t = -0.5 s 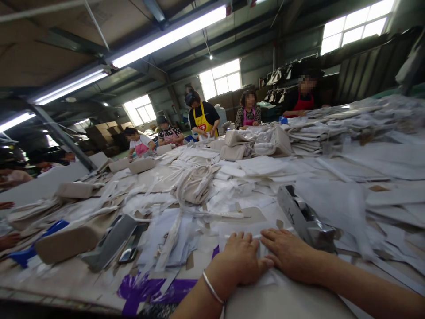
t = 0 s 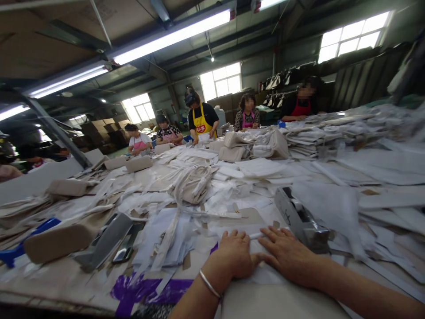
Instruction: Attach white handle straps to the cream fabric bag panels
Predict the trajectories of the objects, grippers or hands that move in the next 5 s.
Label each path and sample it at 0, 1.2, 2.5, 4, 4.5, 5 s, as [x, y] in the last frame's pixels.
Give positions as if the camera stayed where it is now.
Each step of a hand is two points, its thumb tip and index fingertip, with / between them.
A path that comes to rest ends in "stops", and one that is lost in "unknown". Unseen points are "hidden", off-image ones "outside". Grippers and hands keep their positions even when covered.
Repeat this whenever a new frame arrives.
cream fabric bag panel with flap: [266, 275] [266, 275] [266, 275] hidden [245, 246] [255, 251]
left hand: [268, 257]/[253, 238] [246, 236]/[241, 235] [266, 255]/[252, 242] unknown
right hand: [262, 257]/[258, 241] [265, 259]/[258, 243] [283, 295]/[278, 294] [228, 225]/[230, 225] unknown

